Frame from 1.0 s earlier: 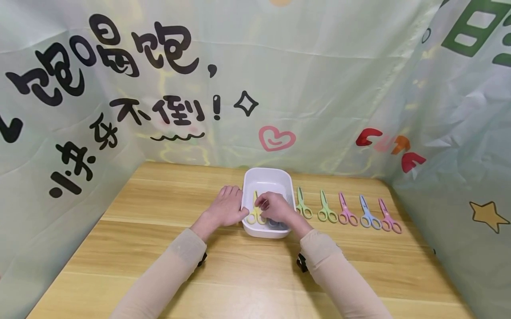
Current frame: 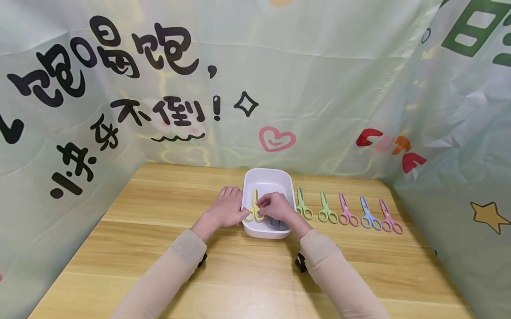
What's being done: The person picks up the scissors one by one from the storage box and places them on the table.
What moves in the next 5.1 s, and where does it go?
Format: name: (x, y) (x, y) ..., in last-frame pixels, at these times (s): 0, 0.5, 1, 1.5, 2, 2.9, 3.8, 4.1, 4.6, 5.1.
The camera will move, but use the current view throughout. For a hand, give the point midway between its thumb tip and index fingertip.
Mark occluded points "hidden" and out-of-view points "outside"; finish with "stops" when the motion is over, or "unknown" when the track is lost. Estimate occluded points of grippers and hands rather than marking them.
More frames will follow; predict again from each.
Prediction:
yellow scissors: (255, 210) (254, 208) (255, 203) (259, 198) (269, 194) (285, 203) (304, 212) (308, 217) (314, 225) (323, 237)
right hand: (262, 211) (262, 210) (264, 205) (269, 201) (278, 200) (295, 209) (316, 219) (320, 223) (327, 233) (335, 244)

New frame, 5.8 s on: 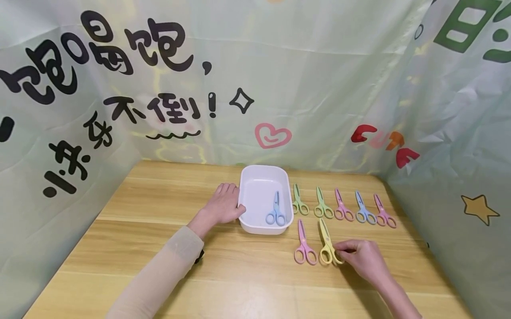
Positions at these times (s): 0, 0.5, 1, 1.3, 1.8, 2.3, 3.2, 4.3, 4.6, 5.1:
yellow scissors: (328, 245) (328, 248) (325, 247) (324, 248) (325, 248) (319, 239) stops
right hand: (341, 253) (340, 255) (339, 254) (338, 254) (338, 251) (332, 233) (296, 209) (270, 215) stops

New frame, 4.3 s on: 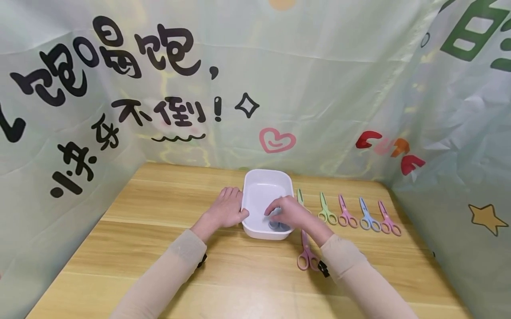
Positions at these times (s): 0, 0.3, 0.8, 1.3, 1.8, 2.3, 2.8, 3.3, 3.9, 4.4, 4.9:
light blue scissors: (277, 219) (277, 219) (275, 222) (262, 215) (259, 215) (261, 214) (260, 213) (256, 210) (255, 209) (254, 208) (256, 204)
right hand: (273, 219) (272, 221) (271, 222) (261, 219) (257, 218) (266, 205) (268, 211) (266, 211) (262, 210) (262, 210) (264, 206)

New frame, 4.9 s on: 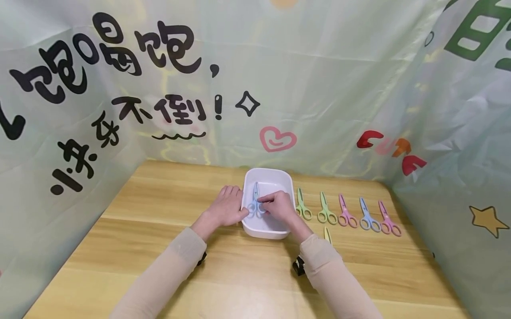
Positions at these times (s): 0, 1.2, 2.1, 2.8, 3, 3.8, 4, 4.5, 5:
light blue scissors: (255, 203) (272, 195) (297, 201) (319, 213) (324, 217) (339, 234) (342, 238) (353, 248) (358, 256)
right hand: (264, 205) (281, 199) (308, 207) (330, 219) (336, 224) (352, 241) (355, 245) (365, 255) (371, 264)

